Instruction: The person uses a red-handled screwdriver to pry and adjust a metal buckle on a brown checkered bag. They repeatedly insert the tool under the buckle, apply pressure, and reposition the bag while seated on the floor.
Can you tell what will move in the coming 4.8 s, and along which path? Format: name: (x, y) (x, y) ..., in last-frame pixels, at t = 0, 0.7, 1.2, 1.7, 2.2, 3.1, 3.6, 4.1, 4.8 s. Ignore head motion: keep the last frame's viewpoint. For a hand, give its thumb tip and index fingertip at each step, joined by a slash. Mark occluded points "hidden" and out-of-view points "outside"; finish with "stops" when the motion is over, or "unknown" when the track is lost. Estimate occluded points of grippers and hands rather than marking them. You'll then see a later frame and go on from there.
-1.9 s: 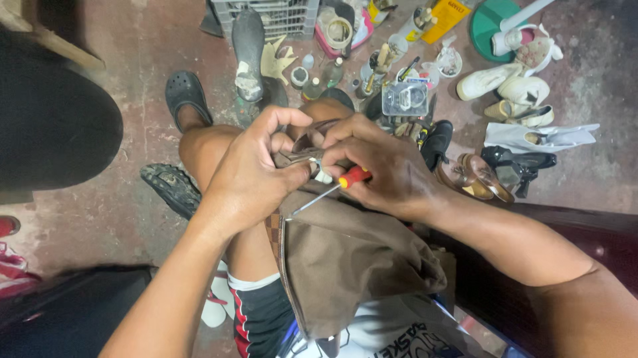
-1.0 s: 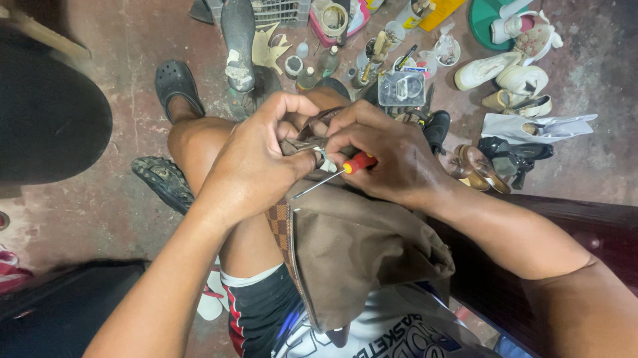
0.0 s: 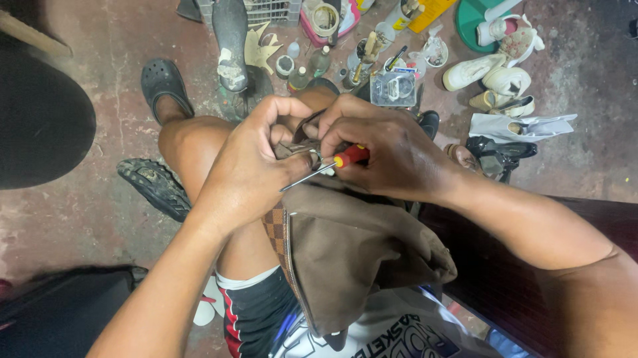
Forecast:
red-handled screwdriver: (340, 160) (337, 173) (338, 152) (337, 144) (340, 126) (331, 135) (330, 133) (329, 132) (377, 177)
left hand: (313, 162)/(313, 116) (313, 161)/(314, 111) (316, 159)/(312, 117) (309, 162)/(311, 116) (310, 162)/(311, 112) (311, 170)/(308, 127) (312, 168)/(306, 130) (315, 167)/(305, 132) (309, 165)/(299, 131)
right hand: (337, 164)/(331, 150) (338, 168)/(339, 154) (331, 164)/(332, 152) (328, 157)/(337, 146) (332, 161)/(349, 145) (326, 161)/(335, 141) (331, 161)/(337, 144) (327, 163)/(330, 141) (375, 187)/(377, 164)

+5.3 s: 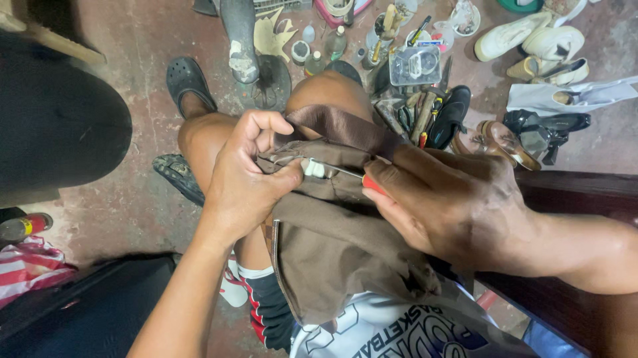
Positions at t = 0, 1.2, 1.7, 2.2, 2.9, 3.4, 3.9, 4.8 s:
red-handled screwdriver: (367, 181) (314, 127) (316, 126) (317, 127) (325, 126) stops
brown checkered bag: (337, 229) (337, 223) (336, 222) (336, 221) (341, 214) stops
right hand: (376, 194)/(380, 171) (314, 157)/(312, 137) (315, 156)/(314, 134) (315, 159)/(314, 138) (324, 151)/(318, 129) (324, 154)/(322, 128) (319, 157)/(318, 130) (317, 152)/(315, 128)

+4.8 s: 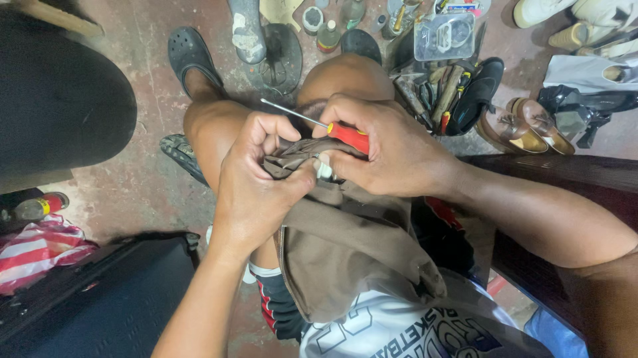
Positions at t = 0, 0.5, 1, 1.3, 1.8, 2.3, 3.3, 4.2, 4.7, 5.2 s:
red-handled screwdriver: (332, 129) (333, 128) (338, 129) (339, 138) (336, 170) (330, 163) (302, 173) (340, 154) (366, 175) (331, 160)
left hand: (313, 165)/(295, 137) (315, 165)/(297, 136) (316, 163)/(299, 138) (316, 166)/(298, 139) (307, 172)/(296, 138) (309, 168)/(296, 136) (304, 179)/(295, 133) (299, 170)/(290, 134) stops
right hand: (324, 160)/(322, 133) (329, 156)/(326, 132) (329, 159)/(325, 128) (333, 160)/(326, 132) (343, 173)/(322, 156) (334, 167)/(318, 151) (325, 181)/(325, 168) (340, 160)/(335, 147) (341, 177)/(347, 168) (319, 166)/(315, 154)

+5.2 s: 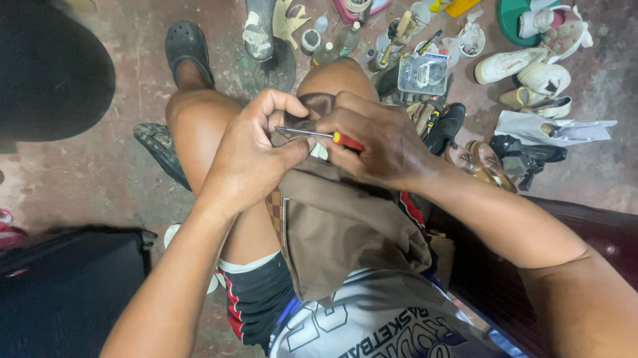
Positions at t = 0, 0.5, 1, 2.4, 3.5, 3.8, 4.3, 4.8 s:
red-handled screwdriver: (338, 137) (330, 138) (328, 130) (332, 109) (337, 116) (341, 116) (364, 165) (352, 156)
right hand: (324, 142)/(324, 128) (321, 142)/(321, 128) (322, 138)/(323, 128) (325, 138)/(336, 127) (333, 144)/(342, 130) (333, 142)/(343, 129) (368, 179)/(361, 153) (375, 181)/(365, 156)

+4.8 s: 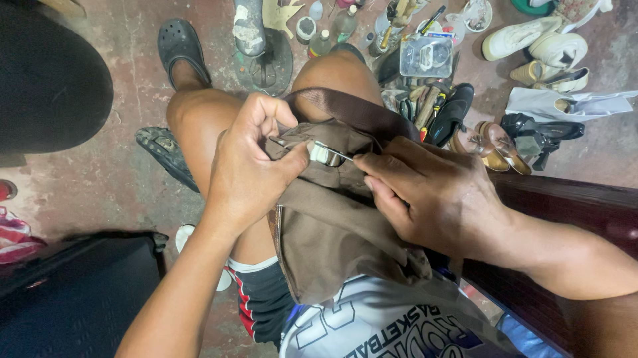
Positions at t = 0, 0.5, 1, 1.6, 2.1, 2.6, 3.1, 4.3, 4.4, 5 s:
red-handled screwdriver: (348, 159) (348, 157) (345, 155) (343, 154) (342, 153) (340, 154) (336, 152) (343, 158) (343, 169) (334, 172)
left hand: (304, 147)/(285, 124) (303, 148)/(286, 124) (307, 145)/(288, 124) (304, 145)/(289, 120) (306, 145)/(287, 120) (305, 145)/(287, 120) (300, 149)/(286, 117) (294, 138)/(283, 113) stops
right hand: (373, 184)/(361, 159) (373, 179)/(361, 153) (366, 186)/(356, 156) (364, 189)/(357, 156) (368, 189)/(361, 156) (370, 198)/(367, 181) (379, 196)/(356, 160) (350, 201)/(369, 178) (362, 195)/(356, 169) (352, 200)/(348, 158)

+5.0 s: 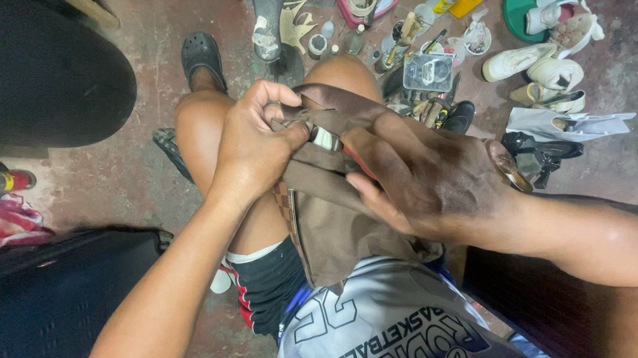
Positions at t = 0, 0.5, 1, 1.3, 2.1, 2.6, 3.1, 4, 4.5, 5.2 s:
red-handled screwdriver: (346, 149) (355, 144) (336, 133) (371, 142) (346, 149) (328, 137) (349, 141) (350, 144) (344, 150) (348, 146)
right hand: (362, 180)/(361, 134) (361, 170)/(365, 134) (347, 170)/(338, 127) (356, 159)/(337, 134) (345, 173)/(348, 130) (374, 166)/(353, 139) (358, 152)/(351, 130) (355, 171)/(372, 148) (346, 176)/(350, 146) (361, 170)/(367, 141)

